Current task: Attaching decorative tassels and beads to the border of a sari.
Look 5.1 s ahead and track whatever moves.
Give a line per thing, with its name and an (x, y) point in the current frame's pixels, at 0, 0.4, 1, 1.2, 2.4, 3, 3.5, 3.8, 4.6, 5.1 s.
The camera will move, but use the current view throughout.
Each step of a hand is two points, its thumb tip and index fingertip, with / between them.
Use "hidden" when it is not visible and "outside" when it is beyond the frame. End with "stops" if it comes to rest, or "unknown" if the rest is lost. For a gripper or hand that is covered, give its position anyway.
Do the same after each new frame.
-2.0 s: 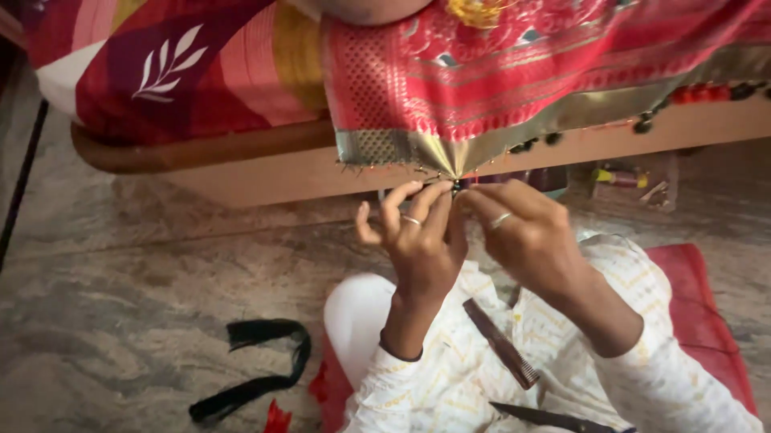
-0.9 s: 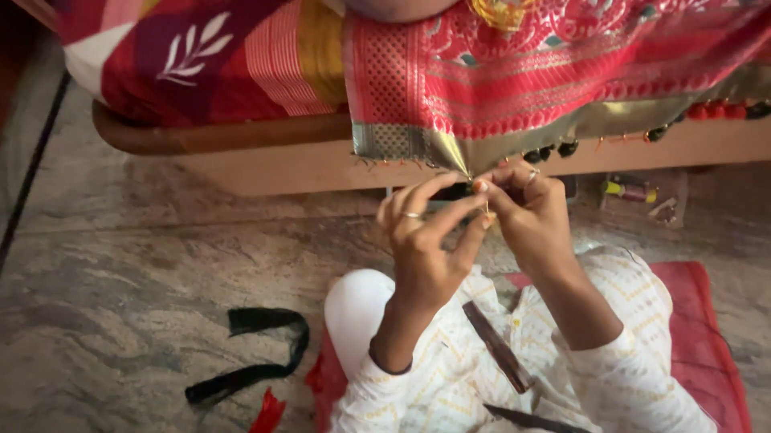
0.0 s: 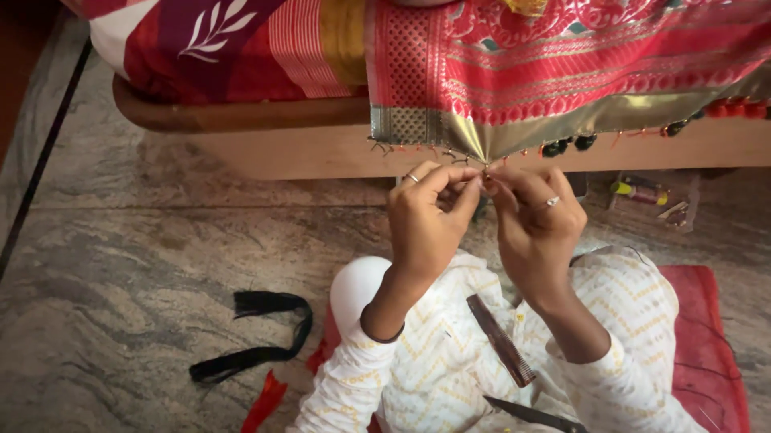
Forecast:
black-handled scissors: (560, 421) (560, 421) (560, 421) (560, 421) (560, 421) (560, 421) (560, 421) outside (600, 341) (587, 321)
dark green tassel thread bundle: (481, 202) (486, 214) (482, 197) (489, 182) (500, 217) (512, 242) (522, 222) (498, 183) (472, 196) (465, 194)
red sari with gold border: (548, 66) (542, 55) (546, 60) (546, 52) (566, 86) (529, 109) (576, 76) stops
left hand: (479, 179)/(476, 170) (481, 175)/(475, 170) (473, 166)/(467, 169) (478, 170)/(479, 174) (492, 191)/(493, 186) (496, 188)/(521, 216) (516, 203)/(509, 173) (511, 184)/(493, 177) (454, 194)/(462, 194) (455, 191)/(463, 197)
right hand: (499, 183)/(502, 171) (504, 178)/(499, 166) (507, 182)/(505, 187) (502, 185)/(505, 186) (512, 199)/(514, 192) (551, 180)/(553, 176) (551, 283)/(549, 265) outside (602, 385)/(599, 390) (568, 341)/(576, 366)

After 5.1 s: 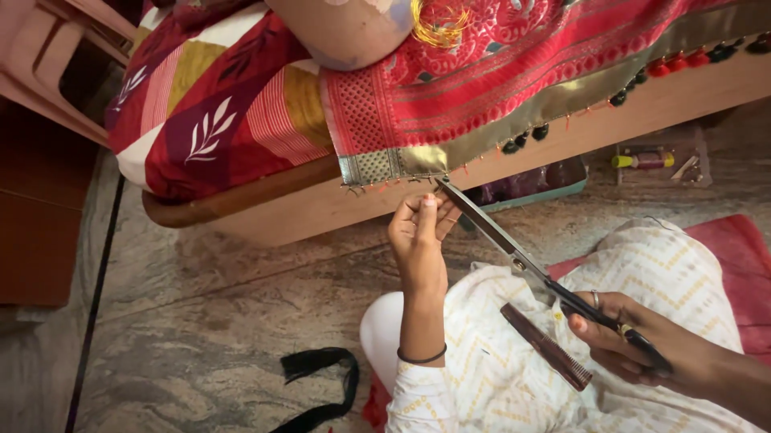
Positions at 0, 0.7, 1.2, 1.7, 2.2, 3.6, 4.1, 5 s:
black-handled scissors: (548, 283) (631, 204) (578, 201) (569, 213) (631, 406) (540, 382) stops
dark green tassel thread bundle: (438, 198) (462, 197) (462, 222) (463, 245) (455, 230) (565, 289) (534, 301) (489, 213)
red sari with gold border: (500, 70) (500, 70) (500, 70) (500, 70) (500, 70) (517, 56) (515, 47) (490, 62)
left hand: (428, 198)/(437, 202) (453, 168)/(464, 167) (458, 196)/(473, 192) (458, 200)/(471, 203) (440, 208)/(457, 210) (441, 172)/(431, 159) (433, 172)/(439, 165) (453, 187)/(452, 186)
right hand: (568, 312)/(588, 335) (634, 264)/(646, 226) (606, 256)/(616, 212) (612, 261)/(625, 227) outside/(670, 431) (573, 283)/(567, 277) (537, 274)/(528, 266) (474, 180)/(466, 168)

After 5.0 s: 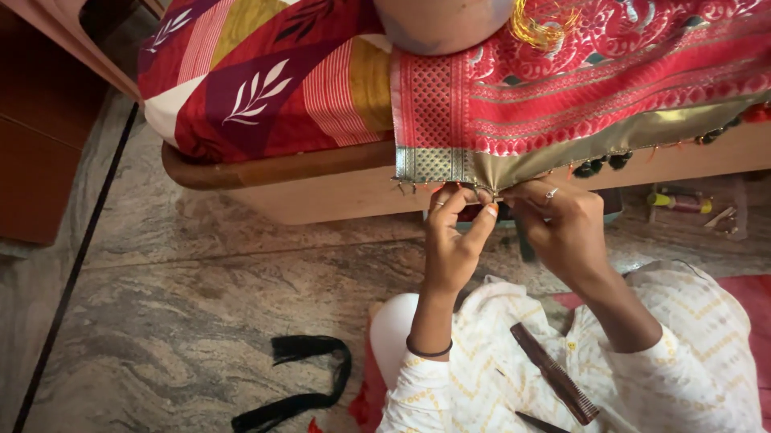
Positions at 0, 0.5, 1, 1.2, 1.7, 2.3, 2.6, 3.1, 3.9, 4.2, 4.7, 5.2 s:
dark green tassel thread bundle: (525, 241) (500, 227) (505, 220) (503, 223) (505, 228) (493, 245) (502, 263) (482, 231) (498, 220) (505, 229) (501, 248) (498, 218)
red sari with gold border: (566, 78) (565, 84) (569, 84) (565, 85) (562, 87) (572, 81) (570, 78) (573, 86) (672, 71) (645, 74) (629, 89) (607, 73)
left hand: (491, 206)/(489, 204) (493, 209)/(494, 209) (492, 211)/(493, 214) (492, 212)/(492, 214) (491, 211)/(492, 215) (491, 210)/(491, 209) (494, 213)/(492, 212) (510, 225)/(516, 199) (495, 209)/(510, 192) (490, 200)/(503, 194) (485, 210)/(513, 182) (495, 202)/(512, 205)
right hand: (514, 201)/(508, 188) (514, 196)/(509, 188) (512, 196)/(508, 189) (513, 194)/(508, 187) (513, 196)/(506, 188) (499, 212)/(495, 205) (511, 211)/(520, 196) (513, 208)/(520, 204) (515, 186)/(510, 176) (518, 178)/(512, 174) (519, 175)/(523, 164) (546, 115)/(546, 106)

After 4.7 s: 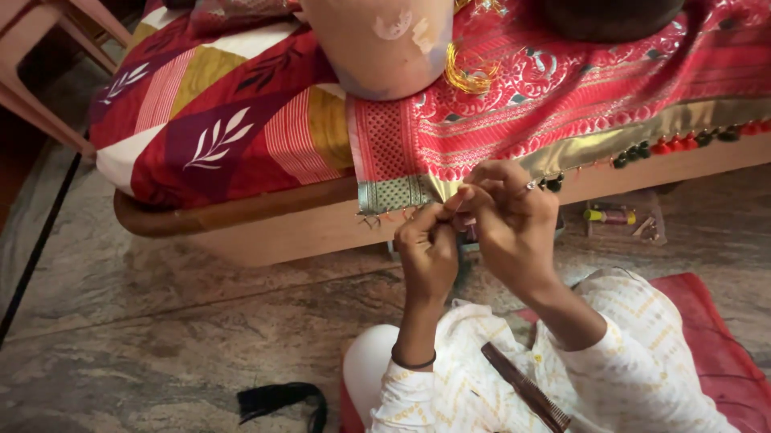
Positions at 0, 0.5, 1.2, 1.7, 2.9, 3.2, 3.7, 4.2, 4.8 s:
dark green tassel thread bundle: (461, 255) (455, 227) (458, 185) (458, 150) (449, 216) (452, 280) (438, 232) (444, 232) (469, 267)
red sari with gold border: (528, 111) (518, 94) (504, 115) (504, 115) (498, 115) (503, 124) (506, 113) stops
left hand: (444, 223)/(464, 196) (452, 215)/(466, 216) (449, 212)/(466, 212) (444, 214)/(465, 212) (443, 223)/(444, 196) (438, 234)/(425, 235) (435, 227)/(425, 228) (437, 216)/(446, 225) (445, 228)/(444, 220)
right hand: (468, 188)/(469, 179) (481, 136)/(479, 128) (500, 27)/(504, 34) (489, 1)/(482, 13) (584, 88)/(578, 99) (459, 354)/(460, 347) (442, 217)/(436, 221) (456, 240)/(441, 245) (494, 323)/(478, 328)

